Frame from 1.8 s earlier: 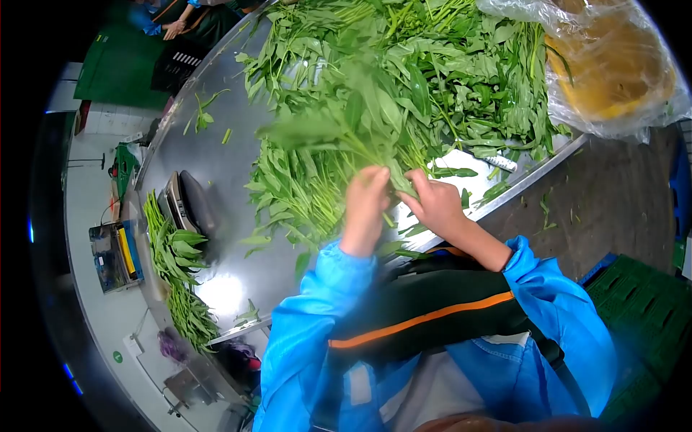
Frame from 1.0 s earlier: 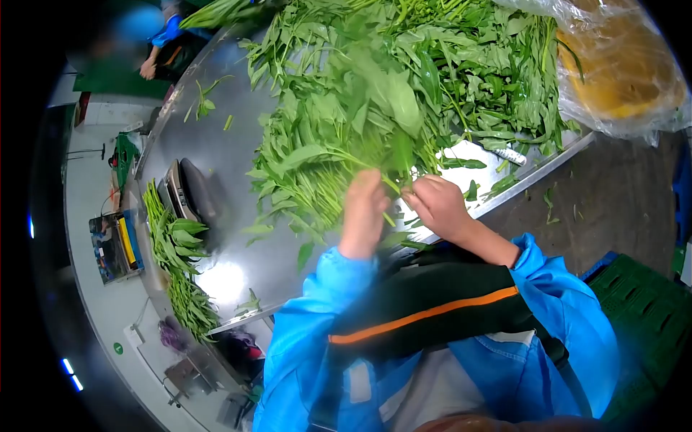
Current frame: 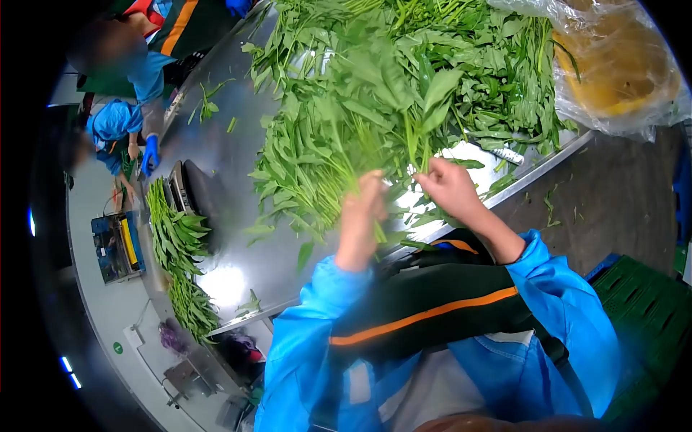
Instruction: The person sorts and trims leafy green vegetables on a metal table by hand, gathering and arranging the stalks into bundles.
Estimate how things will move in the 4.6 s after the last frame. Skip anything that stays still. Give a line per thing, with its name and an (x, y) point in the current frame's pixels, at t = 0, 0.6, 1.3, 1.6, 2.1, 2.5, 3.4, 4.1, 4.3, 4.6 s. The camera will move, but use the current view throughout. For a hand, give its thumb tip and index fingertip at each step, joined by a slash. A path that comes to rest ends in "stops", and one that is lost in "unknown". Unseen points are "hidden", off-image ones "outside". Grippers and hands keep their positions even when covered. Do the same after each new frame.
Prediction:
bunch of leafy green stalks: (348, 151) (336, 156) (268, 190) (315, 165) (328, 158) (323, 165) (355, 155) (326, 160) (328, 155) (334, 137)
long green leaf: (435, 108) (522, 299) (378, 199) hidden hidden hidden hidden hidden hidden hidden
leafy green stalk: hidden hidden hidden (408, 117) (426, 104) (435, 113) (376, 134) hidden hidden hidden
leafy green stalk: hidden hidden hidden hidden hidden hidden hidden (421, 100) (424, 92) (404, 122)
left hand: (377, 180)/(377, 172) (355, 183)/(358, 182) (289, 183)/(292, 178) (336, 182)/(344, 180) (349, 176)/(356, 178) (348, 182)/(352, 185) (384, 182)/(385, 178) (348, 178)/(354, 176) (351, 178)/(357, 176) (377, 159)/(371, 154)
right hand: (418, 179)/(431, 180) (421, 218)/(428, 222) (413, 216)/(418, 209) (425, 155)/(440, 150) (460, 131)/(457, 137) (447, 150)/(458, 158) (396, 199)/(409, 202) (425, 124)/(435, 123) (432, 120)/(433, 120) (410, 155)/(414, 153)

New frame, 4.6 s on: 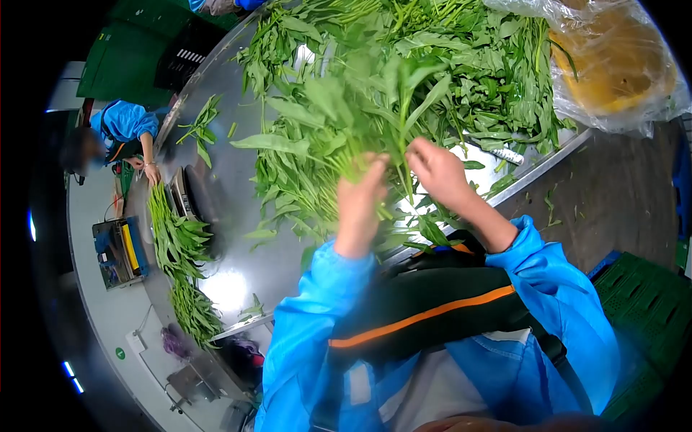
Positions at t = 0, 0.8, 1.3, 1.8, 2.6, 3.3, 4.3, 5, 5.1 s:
bunch of leafy green stalks: (335, 140) (277, 181) (308, 189) (278, 188) (329, 153) (315, 179) (285, 197) (288, 189) (288, 185)
leafy green stalk: hidden hidden hidden (391, 100) (345, 141) hidden hidden hidden hidden
left hand: (379, 162)/(373, 157) (301, 181)/(306, 175) (331, 212)/(335, 206) (309, 195)/(314, 195) (371, 180)/(368, 175) (343, 198)/(346, 196) (306, 214)/(311, 207) (311, 210)/(317, 207) (316, 201)/(322, 200)
right hand: (411, 157)/(415, 155) (409, 224)/(417, 215) (415, 117)/(426, 113) (415, 122)/(411, 130) (392, 196)/(398, 193) (402, 184)/(400, 183) (435, 111)/(440, 89) (427, 125)/(421, 129) (428, 141)/(429, 140)

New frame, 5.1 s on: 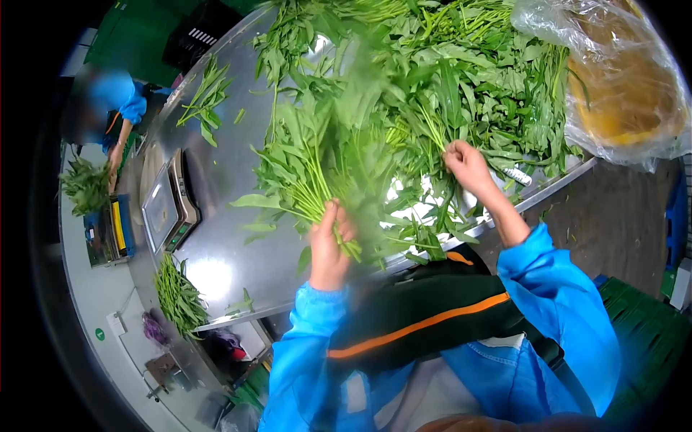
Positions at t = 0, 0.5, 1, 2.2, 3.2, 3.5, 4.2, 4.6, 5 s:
bunch of leafy green stalks: (303, 181) (340, 170) (275, 191) (339, 174) (327, 172) (345, 175) (330, 182) (242, 218) (294, 210)
leafy green stalk: (430, 121) (367, 165) hidden hidden hidden hidden hidden hidden hidden
leafy green stalk: hidden hidden hidden hidden (412, 141) (390, 158) hidden hidden hidden
left hand: (331, 202)/(337, 201) (370, 196)/(372, 194) (313, 198)/(323, 197) (367, 192)/(367, 191) (373, 198)/(368, 192) (389, 197)/(381, 190) (372, 204)/(368, 198) (297, 223)/(291, 217) (318, 230)/(322, 227)
right hand: (445, 153)/(446, 152) (404, 198)/(407, 191) (407, 252)/(406, 236) (405, 213)/(408, 204) (412, 180)/(418, 177) (402, 198)/(409, 196) (381, 224)/(384, 211) (380, 210)/(390, 202) (362, 171)/(373, 169)

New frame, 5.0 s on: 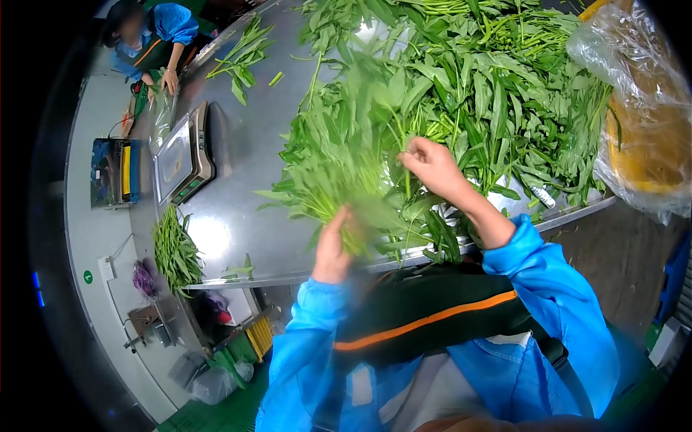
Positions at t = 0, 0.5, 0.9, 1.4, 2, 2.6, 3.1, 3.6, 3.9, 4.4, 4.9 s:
bunch of leafy green stalks: (322, 184) (364, 157) (344, 163) (345, 164) (245, 208) (235, 193) (285, 187) (262, 181) (281, 193) (244, 193) (267, 202)
leafy green stalk: (400, 124) (383, 142) hidden hidden hidden hidden hidden hidden hidden hidden hidden
leafy green stalk: hidden hidden hidden hidden hidden hidden hidden (339, 141) (331, 168) hidden hidden
left hand: (344, 209)/(348, 207) (390, 187)/(387, 183) (373, 177)/(368, 174) (380, 185)/(381, 179) (290, 216)/(294, 210) (261, 217)/(266, 208) (298, 207)/(310, 204) (287, 204)/(293, 205) (313, 205)/(315, 202) (283, 202)/(281, 196) (292, 215)/(293, 208)
right hand: (403, 159)/(414, 159) (408, 206)/(419, 204) (416, 217)/(419, 186) (414, 230)/(419, 218) (400, 223)/(405, 218) (340, 178)/(357, 142) (467, 145)/(481, 131) (381, 146)/(385, 145) (372, 173)/(370, 176) (364, 245)/(370, 231) (371, 182)/(379, 179)

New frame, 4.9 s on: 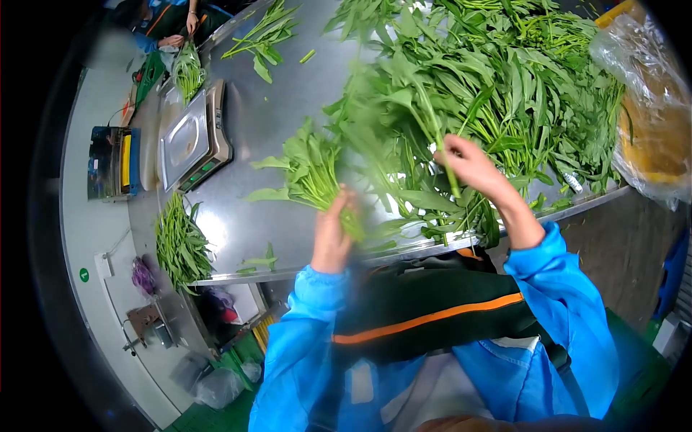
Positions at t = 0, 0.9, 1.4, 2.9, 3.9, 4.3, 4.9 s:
bunch of leafy green stalks: (314, 178) (363, 170) (297, 165) (322, 157) (331, 170) (325, 180) (345, 158)
leafy green stalk: (430, 119) (379, 166) hidden hidden hidden hidden hidden
leafy green stalk: hidden hidden hidden (391, 133) (367, 141) hidden hidden
leafy green stalk: hidden hidden hidden hidden hidden (388, 126) (372, 150)
left hand: (344, 192)/(344, 186) (391, 183)/(390, 180) (333, 166)/(332, 163) (367, 192)/(358, 180) (351, 201)/(351, 195) (350, 204)/(352, 198) (384, 191)/(378, 179)
right hand: (439, 157)/(442, 155) (429, 205)/(435, 207) (478, 211)/(487, 209) (404, 161)/(405, 161) (390, 186)/(399, 189) (412, 164)/(416, 165) (402, 195)/(406, 186)

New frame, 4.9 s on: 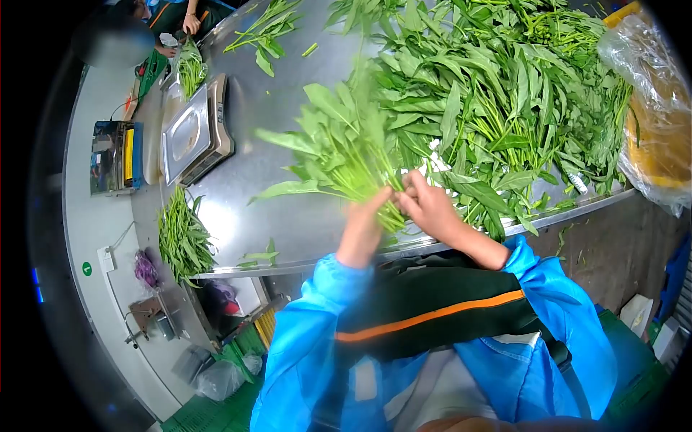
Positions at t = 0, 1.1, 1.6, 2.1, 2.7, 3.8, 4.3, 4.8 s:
bunch of leafy green stalks: (346, 153) (323, 166) (366, 183) (307, 196) (273, 186) (242, 69) (280, 85) (268, 87)
left hand: (384, 188)/(380, 176) (361, 192)/(356, 183) (389, 239)/(397, 236) (270, 228)/(272, 219) (310, 205)/(316, 198) (239, 129)/(229, 110) (253, 127)/(255, 108) (315, 190)/(298, 163)
right hand: (403, 192)/(407, 184) (413, 218)/(424, 213) (386, 224)/(399, 230) (364, 186)/(358, 183) (344, 243)/(355, 242) (332, 215)/(335, 215) (348, 195)/(359, 200) (346, 211)/(356, 210)

